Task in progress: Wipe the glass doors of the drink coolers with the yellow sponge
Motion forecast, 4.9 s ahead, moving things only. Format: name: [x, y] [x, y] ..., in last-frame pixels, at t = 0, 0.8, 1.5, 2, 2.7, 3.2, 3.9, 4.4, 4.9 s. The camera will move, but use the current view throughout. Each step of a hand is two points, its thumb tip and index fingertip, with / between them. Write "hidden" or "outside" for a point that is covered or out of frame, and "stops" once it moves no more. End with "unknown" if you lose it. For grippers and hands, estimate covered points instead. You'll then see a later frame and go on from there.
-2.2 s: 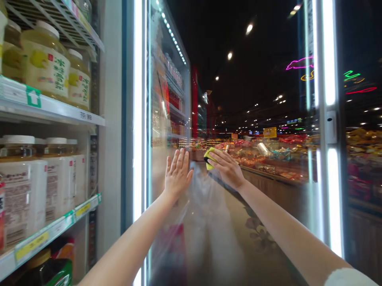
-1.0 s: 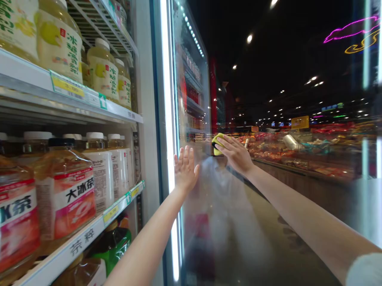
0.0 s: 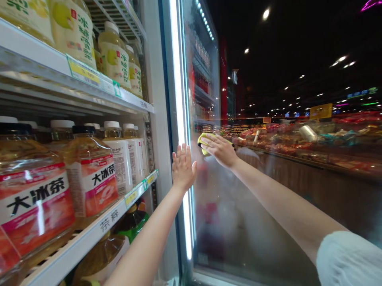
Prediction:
yellow sponge cloth with black trim: [207, 142] [200, 151] [211, 154] [226, 154] [243, 144] [261, 138] [270, 151] [289, 144] [320, 128]
left hand: [195, 162]/[189, 146] [191, 167]/[185, 150] [193, 169]/[188, 153] [206, 169]/[202, 152] [224, 165]/[220, 150] [235, 164]/[232, 148] [253, 164]/[255, 146] [270, 163]/[273, 144] [284, 162]/[289, 142]
right hand: [206, 149]/[198, 146] [194, 161]/[187, 158] [210, 164]/[200, 159] [227, 163]/[217, 157] [243, 157]/[234, 148] [262, 149]/[254, 141] [277, 161]/[266, 153] [294, 156]/[284, 146] [317, 144]/[310, 130]

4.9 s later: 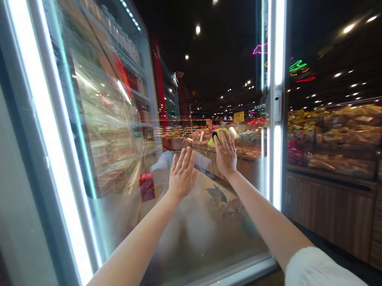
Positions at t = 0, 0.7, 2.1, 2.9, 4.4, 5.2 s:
yellow sponge cloth with black trim: [218, 137] [226, 151] [258, 135] [263, 162] [234, 172] [197, 176]
left hand: [195, 169]/[195, 151] [211, 167]/[213, 150] [231, 167]/[233, 150] [228, 175]/[231, 159] [197, 187]/[197, 170] unknown
right hand: [218, 149]/[213, 138] [231, 159]/[224, 149] [259, 148]/[257, 134] [266, 171]/[264, 159] [235, 180]/[230, 169] [201, 187]/[194, 178]

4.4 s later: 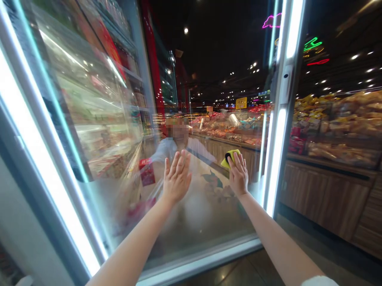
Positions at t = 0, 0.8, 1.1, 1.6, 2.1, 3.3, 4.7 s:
yellow sponge cloth with black trim: [230, 159] [191, 162] [200, 166] [184, 171] [165, 180] [119, 181] [116, 215]
right hand: [230, 167]/[225, 156] [195, 173]/[188, 164] [202, 176]/[193, 166] [189, 181]/[177, 173] [169, 188]/[156, 183] [119, 193]/[106, 189] [108, 231]/[93, 230]

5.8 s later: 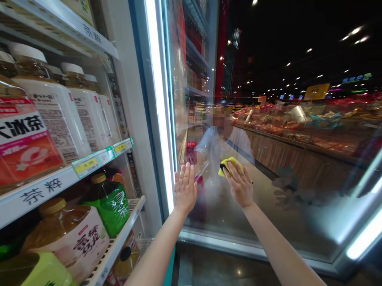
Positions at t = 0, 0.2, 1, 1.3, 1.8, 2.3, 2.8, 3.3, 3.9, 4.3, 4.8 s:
yellow sponge cloth with black trim: [227, 166] [225, 162] [267, 174] [258, 171] [273, 174] [290, 173] [308, 179] [337, 183] [356, 191] [349, 203] [323, 209]
left hand: [195, 182]/[193, 167] [203, 179]/[201, 165] [231, 184]/[233, 167] [243, 183]/[245, 164] [259, 185]/[265, 167] [272, 187]/[281, 170] [288, 193]/[300, 178] [306, 199]/[321, 182] [312, 207]/[326, 189] [303, 209]/[316, 192] [285, 209]/[295, 192]
right hand: [229, 177]/[220, 168] [226, 174]/[218, 164] [268, 184]/[261, 172] [262, 182]/[254, 172] [279, 185]/[272, 174] [296, 186]/[289, 173] [312, 192]/[309, 178] [338, 194]/[343, 181] [355, 202]/[361, 187] [346, 210]/[352, 197] [321, 218]/[323, 204]

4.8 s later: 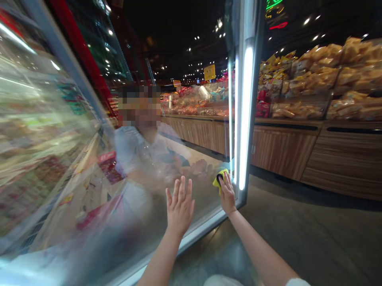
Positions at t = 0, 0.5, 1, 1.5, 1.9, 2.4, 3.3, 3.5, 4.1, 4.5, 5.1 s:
yellow sponge cloth with black trim: [220, 178] [203, 185] [186, 189] [166, 196] [143, 221] [117, 240] [60, 282] [50, 273] outside [13, 285] outside
left hand: [194, 199]/[191, 181] [174, 213]/[168, 195] [153, 230]/[141, 212] [132, 243]/[114, 227] [113, 259]/[86, 246] outside outside outside outside outside outside
right hand: [222, 185]/[219, 174] [206, 194]/[202, 183] [189, 198]/[180, 189] [171, 207]/[157, 199] [151, 227]/[130, 230] [118, 252]/[98, 254] outside outside outside outside outside

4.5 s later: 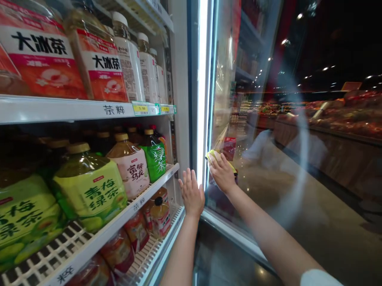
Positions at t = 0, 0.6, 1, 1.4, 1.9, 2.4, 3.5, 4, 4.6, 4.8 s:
yellow sponge cloth with black trim: [215, 160] [214, 177] [226, 180] [245, 194] [271, 210] [291, 219] outside outside outside outside
left hand: [199, 185]/[194, 170] [202, 198]/[200, 184] [213, 200]/[210, 185] [225, 202]/[223, 187] [238, 201]/[234, 185] [253, 204]/[251, 189] [326, 235]/[333, 216] [355, 253]/[372, 234] [381, 275]/outside outside
right hand: [210, 169]/[205, 163] [209, 188]/[205, 181] [222, 190]/[217, 181] [241, 203]/[234, 193] [272, 219]/[260, 208] [297, 230]/[281, 217] outside/[377, 240] outside outside outside

